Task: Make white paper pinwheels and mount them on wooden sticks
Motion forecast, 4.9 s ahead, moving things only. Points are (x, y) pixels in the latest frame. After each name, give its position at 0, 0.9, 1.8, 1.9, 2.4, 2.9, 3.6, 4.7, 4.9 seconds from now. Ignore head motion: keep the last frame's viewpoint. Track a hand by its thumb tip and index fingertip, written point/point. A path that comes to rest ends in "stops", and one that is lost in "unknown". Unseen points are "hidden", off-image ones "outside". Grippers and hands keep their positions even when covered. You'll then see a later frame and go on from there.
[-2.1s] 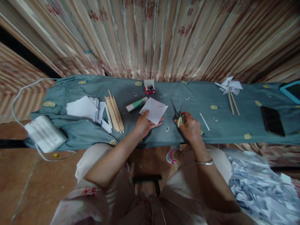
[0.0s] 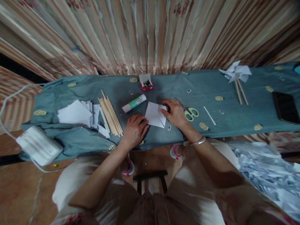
green and white glue stick: (135, 103) (135, 103) (161, 111) (161, 112) (167, 108) (169, 109) (169, 104) (166, 103) (165, 103)
white glue stick cap: (126, 108) (125, 109) (147, 121) (147, 121) (134, 113) (134, 112) stops
left hand: (148, 126)/(149, 123) (132, 111)/(128, 101) (156, 120)/(157, 120) (156, 119)/(157, 121) (139, 115)/(140, 109) (143, 118)/(147, 111) (158, 134)/(158, 122) stops
right hand: (162, 110)/(161, 103) (170, 104)/(167, 100) (154, 115)/(153, 113) (154, 115)/(153, 114) (168, 101)/(161, 109) (164, 110)/(162, 110) (158, 110)/(163, 109) (155, 110)/(161, 109) (154, 110)/(161, 110)

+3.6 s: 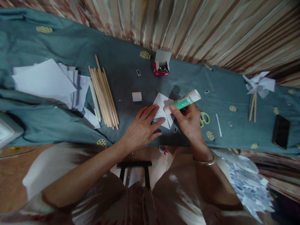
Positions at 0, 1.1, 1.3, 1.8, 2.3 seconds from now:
green and white glue stick: (183, 102) (180, 100) (179, 99) (175, 99) (173, 101)
right hand: (170, 107)/(175, 105) (166, 106)/(172, 106) (165, 105)/(172, 106) (162, 107)/(168, 106) (162, 110)/(168, 110)

